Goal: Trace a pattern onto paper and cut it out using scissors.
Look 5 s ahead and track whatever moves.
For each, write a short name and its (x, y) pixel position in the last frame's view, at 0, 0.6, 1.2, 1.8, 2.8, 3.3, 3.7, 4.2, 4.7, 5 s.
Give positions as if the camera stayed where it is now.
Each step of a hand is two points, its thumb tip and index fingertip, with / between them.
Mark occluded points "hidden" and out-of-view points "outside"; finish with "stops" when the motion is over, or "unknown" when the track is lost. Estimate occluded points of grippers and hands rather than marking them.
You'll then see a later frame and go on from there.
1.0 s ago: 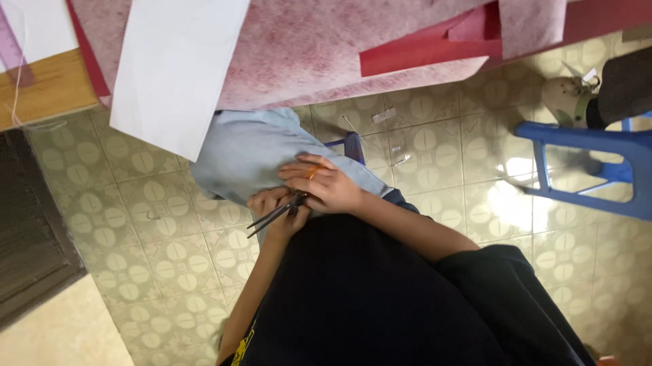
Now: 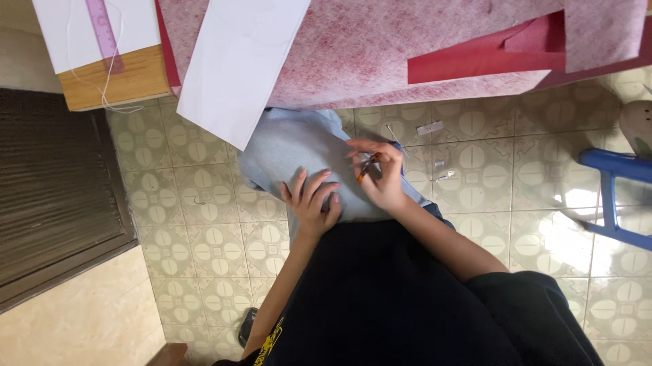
orange and black handled scissors: (369, 164) (361, 153) (313, 251) (325, 253) (328, 254) (381, 139) outside outside outside outside
left hand: (337, 195)/(339, 185) (264, 196)/(259, 195) (140, 214)/(161, 218) (130, 237)/(165, 230) (147, 238)/(180, 230) (141, 186)/(171, 200) (156, 182)/(186, 190) (151, 180)/(187, 198) (145, 186)/(189, 215) (158, 179)/(197, 216)
right hand: (354, 159)/(371, 147) (349, 176)/(346, 170) (321, 279)/(334, 261) (332, 291)/(343, 268) (332, 293)/(343, 268) (385, 201)/(374, 187) outside outside outside outside

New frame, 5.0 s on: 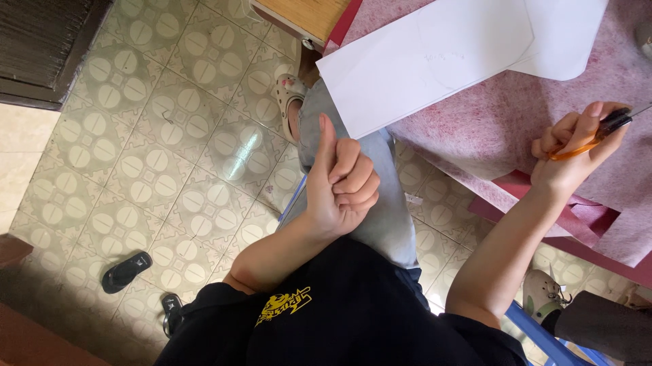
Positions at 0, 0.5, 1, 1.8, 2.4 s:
orange and black handled scissors: (609, 127) (608, 127) (608, 127) (490, 233) (447, 263)
left hand: (326, 122)/(335, 178) (367, 148)/(365, 186) (386, 170)/(394, 174) (416, 214)/(426, 212) (418, 232)/(419, 236)
right hand: (597, 105)/(592, 118) (597, 106)/(591, 118) (596, 106)/(592, 120) (489, 268)/(472, 248) (454, 307)/(442, 280)

